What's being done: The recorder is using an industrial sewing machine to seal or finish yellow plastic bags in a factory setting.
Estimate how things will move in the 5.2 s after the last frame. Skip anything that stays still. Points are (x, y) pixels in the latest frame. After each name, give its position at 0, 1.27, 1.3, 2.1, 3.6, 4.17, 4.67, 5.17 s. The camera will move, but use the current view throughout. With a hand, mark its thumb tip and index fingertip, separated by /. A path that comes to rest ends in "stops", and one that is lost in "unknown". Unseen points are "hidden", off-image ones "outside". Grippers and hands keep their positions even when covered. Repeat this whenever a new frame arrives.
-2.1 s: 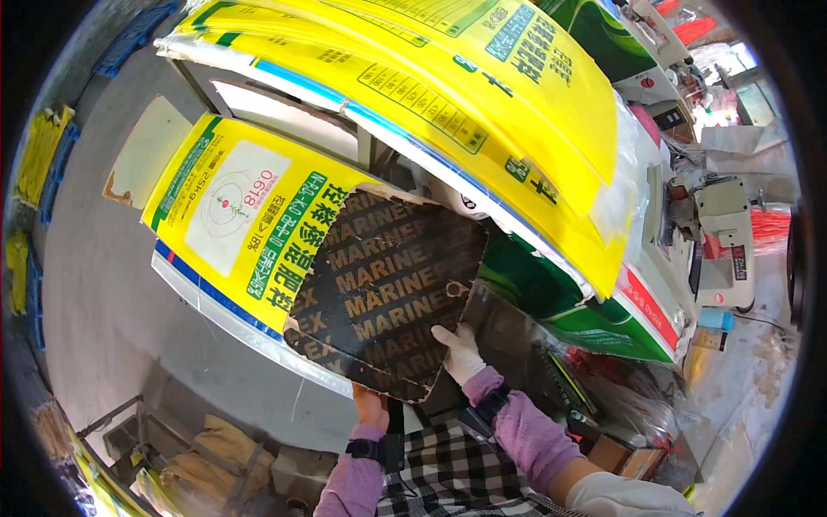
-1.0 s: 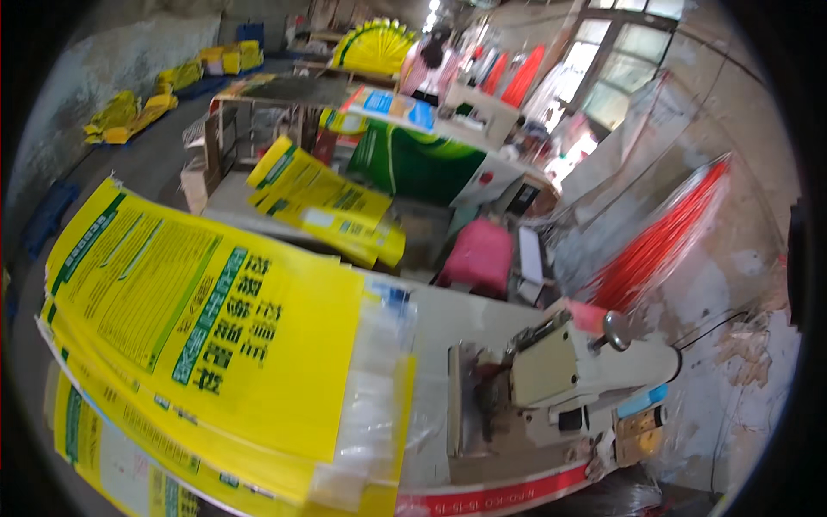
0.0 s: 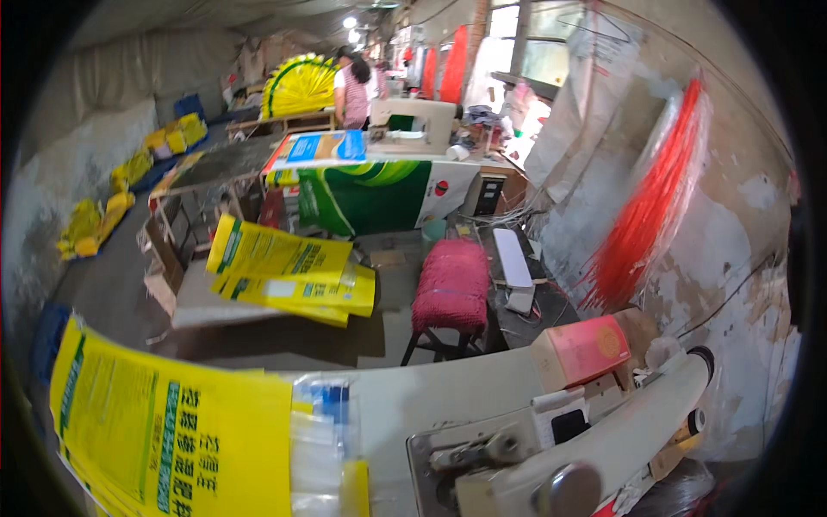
right hand: (511, 448)/(510, 443) outside outside unknown

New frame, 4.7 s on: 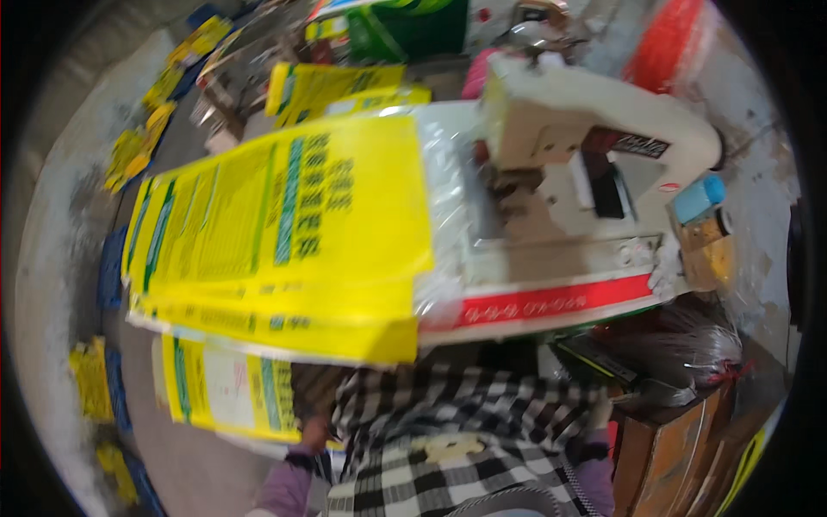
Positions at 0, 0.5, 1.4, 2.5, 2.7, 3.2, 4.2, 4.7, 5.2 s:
yellow fertilizer bag with clear liner: (278, 213) (278, 213) (258, 225) (255, 232) (270, 227) (266, 225) (262, 247) (247, 276) (310, 225)
left hand: (330, 441)/(329, 421) (360, 334)/(359, 323) (451, 315)/(449, 305) (388, 267)/(388, 260) (378, 287)/(368, 294) (370, 295)/(364, 290) (304, 382)/(297, 382) (290, 420)/(288, 406) (260, 125)/(284, 105)
right hand: (603, 386)/(592, 385) (550, 322)/(545, 309) (483, 278)/(448, 283) (389, 285)/(403, 282) (389, 309)/(391, 301) (388, 315)/(378, 309) (415, 221)/(433, 193) (369, 230)/(362, 221) (397, 304)/(392, 275)

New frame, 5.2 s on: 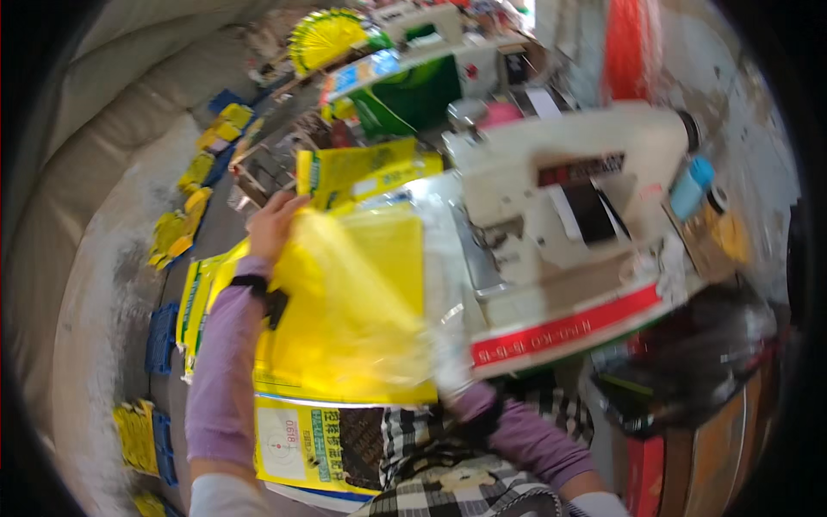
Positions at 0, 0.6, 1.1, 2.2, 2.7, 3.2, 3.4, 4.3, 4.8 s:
yellow fertilizer bag with clear liner: (333, 304) (389, 307) (379, 254) (394, 275) (399, 303) (389, 289) (378, 260) (413, 276) (388, 273)
left hand: (278, 228)/(292, 212) (432, 249)/(452, 252) (376, 305)/(371, 299) (502, 298)/(502, 295) (455, 423)/(464, 417) (484, 408)/(495, 395) (453, 354)/(448, 325) (406, 311)/(409, 301) (302, 256)/(317, 194)
right hand: (403, 356)/(396, 334) (507, 386)/(511, 369) (482, 315)/(476, 296) (473, 338)/(478, 303) (481, 386)/(492, 350) (476, 305)/(473, 292) (471, 317)/(480, 278) (457, 352)/(472, 336) (473, 318)/(473, 318)

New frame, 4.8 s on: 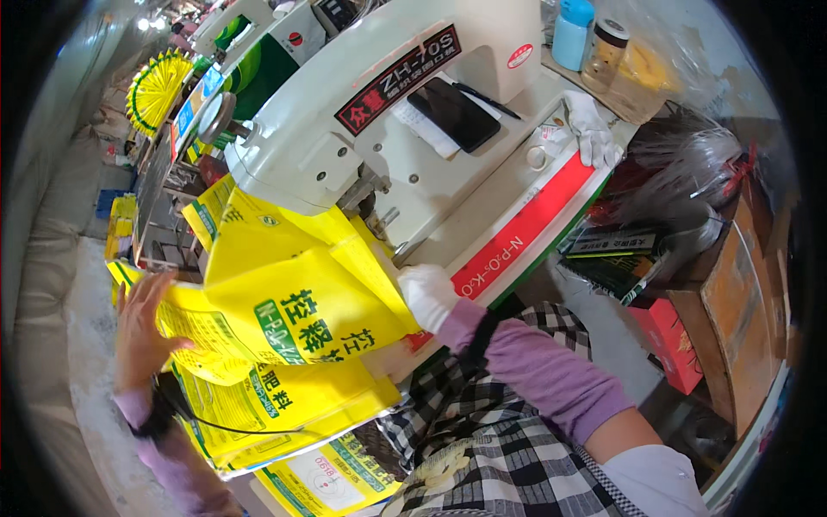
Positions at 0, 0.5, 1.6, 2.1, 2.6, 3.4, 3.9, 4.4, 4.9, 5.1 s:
yellow fertilizer bag with clear liner: (278, 304) (266, 352) (275, 347) (266, 309) (249, 385) (329, 504) (346, 477) (313, 486) stops
left hand: (196, 342)/(170, 279) (224, 446)/(223, 443) (414, 324)/(405, 293) (275, 413)/(268, 380) (271, 459)/(269, 446) (441, 504)/(450, 502) (441, 475)/(446, 478) (384, 471)/(390, 457) (307, 431)/(317, 421) (299, 424)/(310, 415)
right hand: (397, 288)/(398, 285) (397, 375)/(410, 367) (441, 366)/(458, 364) (371, 341)/(392, 333) (214, 296)/(195, 254) (379, 422)/(373, 428) (420, 416)/(403, 416) (495, 342)/(490, 325) (535, 336)/(534, 316) (550, 331)/(545, 310)

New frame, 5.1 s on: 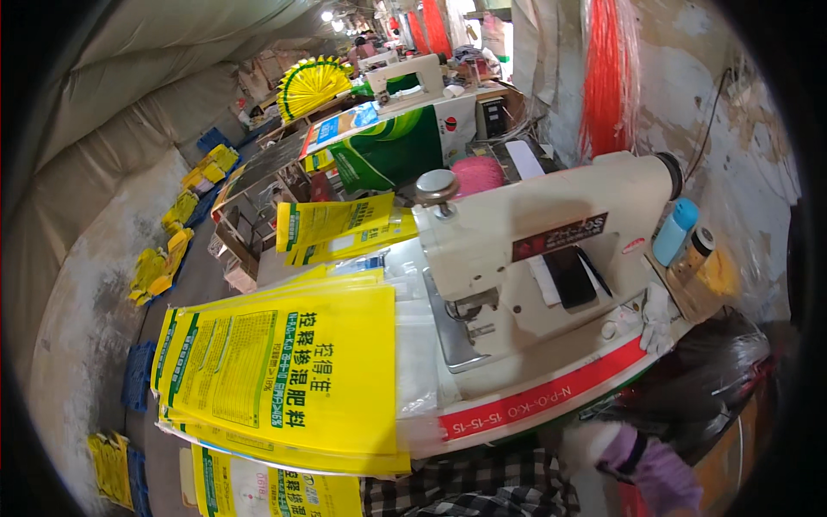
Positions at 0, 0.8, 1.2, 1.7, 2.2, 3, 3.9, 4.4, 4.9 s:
yellow fertilizer bag with clear liner: (274, 366) (274, 366) (282, 370) (283, 362) (279, 371) (280, 371) (297, 398) (297, 395) (257, 398)
left hand: (289, 441)/(304, 440) (402, 387)/(393, 372) (411, 407)/(401, 405) (392, 394)/(392, 388) (385, 411)/(388, 410) (367, 428)/(361, 428) (322, 501)/(323, 494) (336, 512)/(334, 502) (165, 365)/(162, 353)
right hand: (559, 470)/(561, 452) (424, 407)/(424, 395) (450, 388)/(451, 385) (411, 402)/(410, 401) (400, 398)/(404, 410) (379, 438)/(374, 429) (406, 377)/(426, 355) (426, 363)/(414, 357) (310, 474)/(293, 462)

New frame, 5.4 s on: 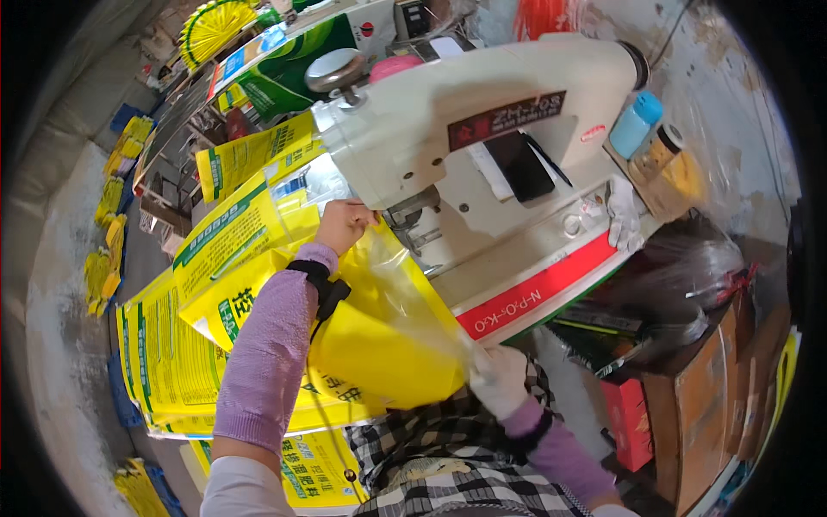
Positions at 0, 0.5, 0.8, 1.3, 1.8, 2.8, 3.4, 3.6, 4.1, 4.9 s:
yellow fertilizer bag with clear liner: (329, 317) (314, 286) (304, 271) (286, 306) (316, 308) (284, 288) (320, 286) (284, 298) (270, 297) (228, 374)
left hand: (359, 227)/(376, 221) (405, 312)/(411, 285) (296, 333)/(295, 296) (387, 374)/(389, 351) (428, 437)/(402, 408) (375, 404)/(379, 372) (366, 427)/(384, 315) (152, 345)/(160, 320) (202, 378)/(206, 352) (311, 465)/(319, 454)
right hand: (470, 352)/(468, 326) (458, 344)/(449, 321) (431, 311)/(420, 289) (404, 325)/(394, 307) (420, 387)/(420, 353) (404, 340)/(410, 295) (408, 311)/(399, 317) (432, 345)/(426, 335) (372, 340)/(382, 340) (318, 315)/(310, 297)

